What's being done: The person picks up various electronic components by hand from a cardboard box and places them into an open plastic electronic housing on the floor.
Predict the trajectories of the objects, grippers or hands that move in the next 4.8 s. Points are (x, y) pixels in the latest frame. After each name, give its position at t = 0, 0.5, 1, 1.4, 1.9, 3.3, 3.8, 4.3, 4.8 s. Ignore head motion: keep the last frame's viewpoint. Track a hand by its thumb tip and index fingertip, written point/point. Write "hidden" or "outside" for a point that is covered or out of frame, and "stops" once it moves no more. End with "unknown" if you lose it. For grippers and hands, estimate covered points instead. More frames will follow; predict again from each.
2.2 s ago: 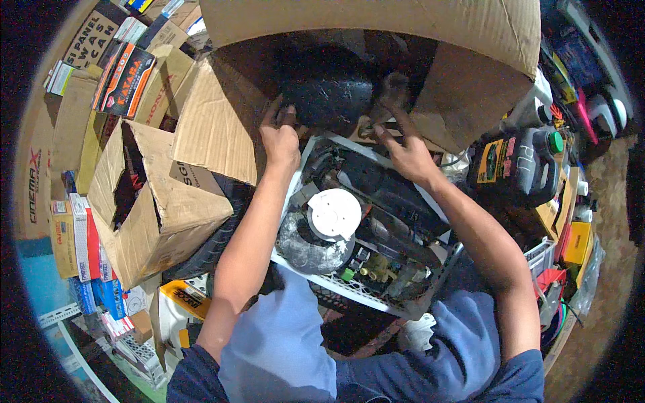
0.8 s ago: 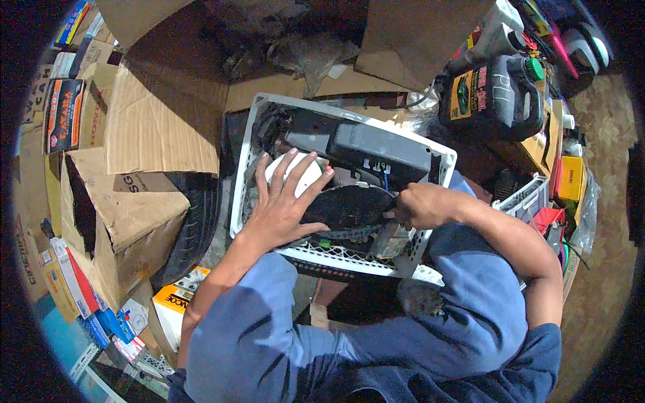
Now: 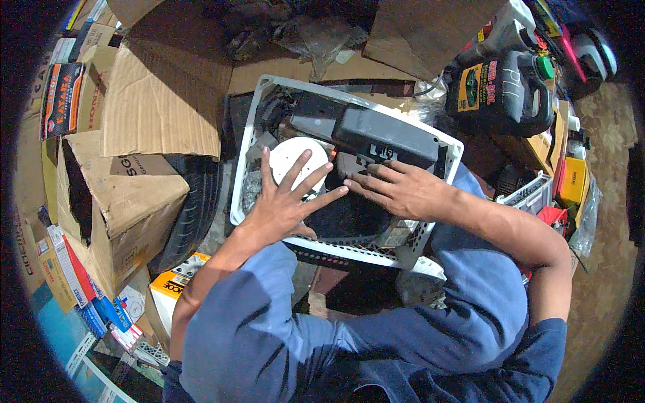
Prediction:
dark gray plastic handle part: hidden hidden hidden hidden hidden hidden (323, 53) (326, 45) (435, 14)
part in a clear plastic bag: (319, 40) (319, 40) (319, 40) (319, 40) (319, 40) (297, 60) (300, 65) (309, 62) (310, 32)
left hand: (306, 241)/(345, 193) (303, 233)/(344, 186) (301, 224)/(344, 179) (316, 229)/(345, 181) (316, 119)/(315, 94) (300, 56)/(286, 50) (301, 61)/(284, 48) (310, 54)/(292, 36) (312, 43)/outside
right hand: (385, 201)/(351, 181) (387, 200)/(353, 177) (382, 195)/(351, 172) (381, 209)/(352, 175) (356, 136)/(350, 115) (339, 40)/(346, 27) (328, 54)/(331, 50) (337, 51)/(339, 35) (447, 45)/(455, 30)

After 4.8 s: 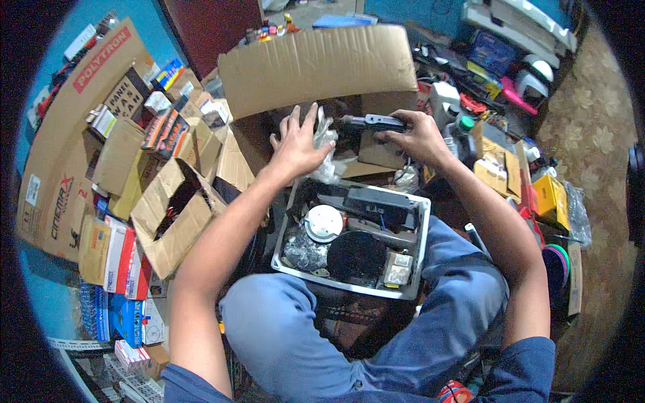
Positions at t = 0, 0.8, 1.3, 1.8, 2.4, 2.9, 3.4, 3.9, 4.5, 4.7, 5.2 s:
dark gray plastic handle part: (375, 123) (418, 212) (395, 215) (391, 216) (385, 230) stops
part in a clear plastic bag: (324, 146) (332, 156) (336, 162) (336, 162) (336, 162) (336, 162) (336, 162) (336, 162) (336, 162) (337, 164) (379, 115)
left hand: (329, 146)/(312, 106) (385, 216)/(375, 206) (367, 217)/(360, 223) (377, 225)/(376, 209) (373, 227)/(366, 220) (371, 230)/(362, 220) (377, 227)/(368, 216) (321, 190)/(310, 177) (327, 195)/(313, 182) (332, 189)/(315, 180) (342, 137)/(338, 132)
right hand: (382, 135)/(388, 127) (457, 193)/(428, 203) (419, 202)/(417, 207) (407, 220)/(413, 209) (402, 236)/(405, 222) (405, 233)/(401, 225) (394, 233)/(397, 221) (363, 172)/(365, 162) (342, 182)/(348, 180) (350, 160)/(354, 160) (409, 112)/(408, 107)

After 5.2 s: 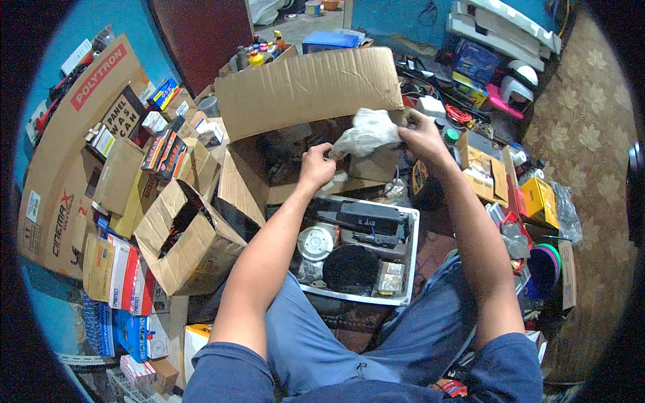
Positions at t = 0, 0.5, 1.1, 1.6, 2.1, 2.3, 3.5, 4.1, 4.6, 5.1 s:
part in a clear plastic bag: (369, 133) (405, 146) (387, 175) (389, 188) (386, 181) (380, 185) (400, 249) (397, 253) (398, 255) (394, 258)
left hand: (334, 155)/(331, 150) (324, 159)/(317, 160) (389, 192)/(374, 163) (383, 190)/(382, 185) (373, 183)/(368, 162) (370, 190)/(364, 182) (384, 270)/(388, 263) (386, 258)/(396, 251) (390, 264)/(391, 260) (383, 268)/(388, 263)
right hand: (397, 130)/(396, 125) (461, 158)/(453, 150) (398, 173)/(391, 163) (400, 171)/(401, 158) (399, 178)/(395, 170) (395, 174)/(390, 168) (401, 269)/(400, 263) (401, 273)/(398, 264) (397, 274)/(397, 257) (391, 265)/(393, 258)

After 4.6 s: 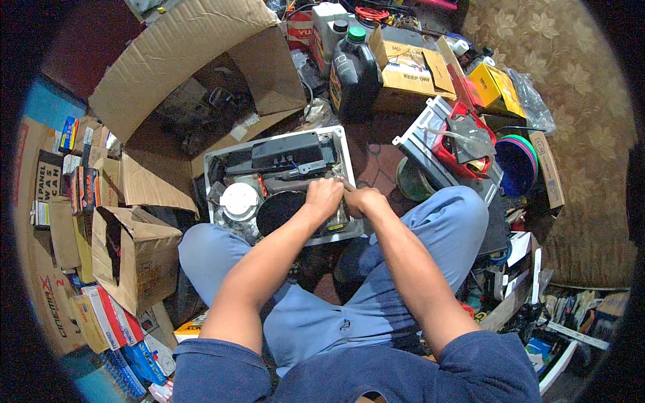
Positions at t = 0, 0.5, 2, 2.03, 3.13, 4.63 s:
left hand: (335, 194)/(335, 188) (330, 200)/(335, 192) (219, 156)/(213, 149) (220, 156)/(213, 149) (240, 129)/(232, 133) (243, 124)/(260, 123)
right hand: (346, 202)/(342, 183) (338, 193)/(340, 185) (262, 127)/(262, 122) (259, 129)/(260, 124) (250, 132)/(254, 128) (282, 128)/(270, 102)

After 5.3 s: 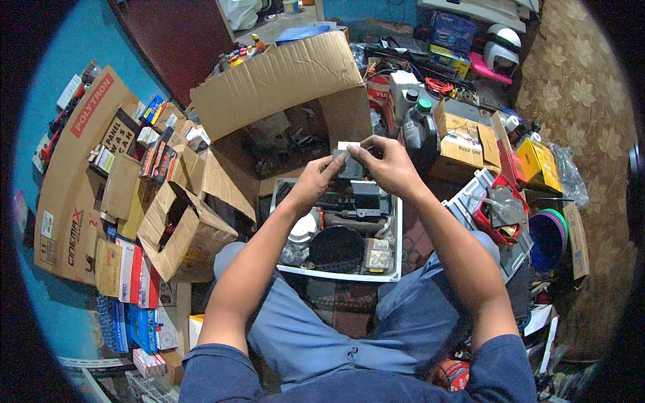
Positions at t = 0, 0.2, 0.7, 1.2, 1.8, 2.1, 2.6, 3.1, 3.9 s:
small module with white connector: (349, 159) (347, 160) (368, 175) (383, 188) (384, 194) (382, 198) (386, 195) (383, 194) hidden
left hand: (339, 151)/(352, 163) (342, 155)/(351, 163) (362, 172)/(356, 165) (377, 187)/(376, 178) (365, 208)/(372, 183) (364, 210)/(372, 186) (365, 210)/(372, 187) (364, 224)/(377, 192) (348, 218)/(348, 199)
right hand: (353, 150)/(360, 152) (350, 149)/(360, 147) (372, 173)/(385, 163) (394, 195)/(392, 182) (396, 191)/(392, 187) (397, 197)/(395, 197) (401, 190)/(400, 189) (396, 199)/(393, 196) (361, 196)/(361, 179)

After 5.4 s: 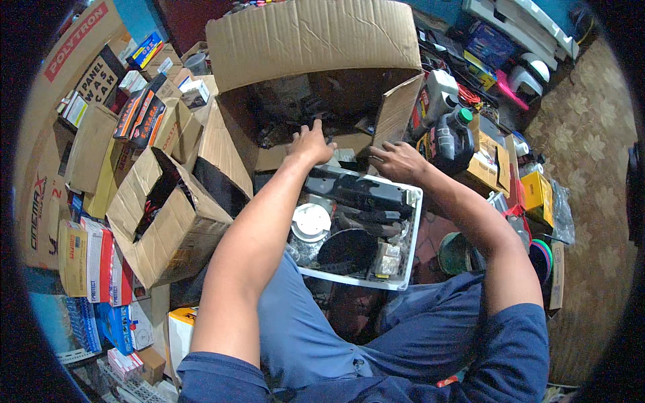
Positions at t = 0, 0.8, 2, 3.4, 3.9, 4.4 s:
metal latch mechanism: (272, 134) (272, 134) (272, 134) (281, 146) (309, 139) (349, 166)
left hand: (335, 147)/(316, 121) (326, 172)/(317, 149) (291, 159)/(274, 156) (280, 154)/(273, 149) (300, 128)/(296, 135) (333, 143)/(316, 150)
right hand: (379, 171)/(378, 165) (419, 182)/(412, 173) (357, 170)/(357, 161) (292, 150)/(295, 140) (320, 132)/(324, 129) (361, 140)/(355, 153)

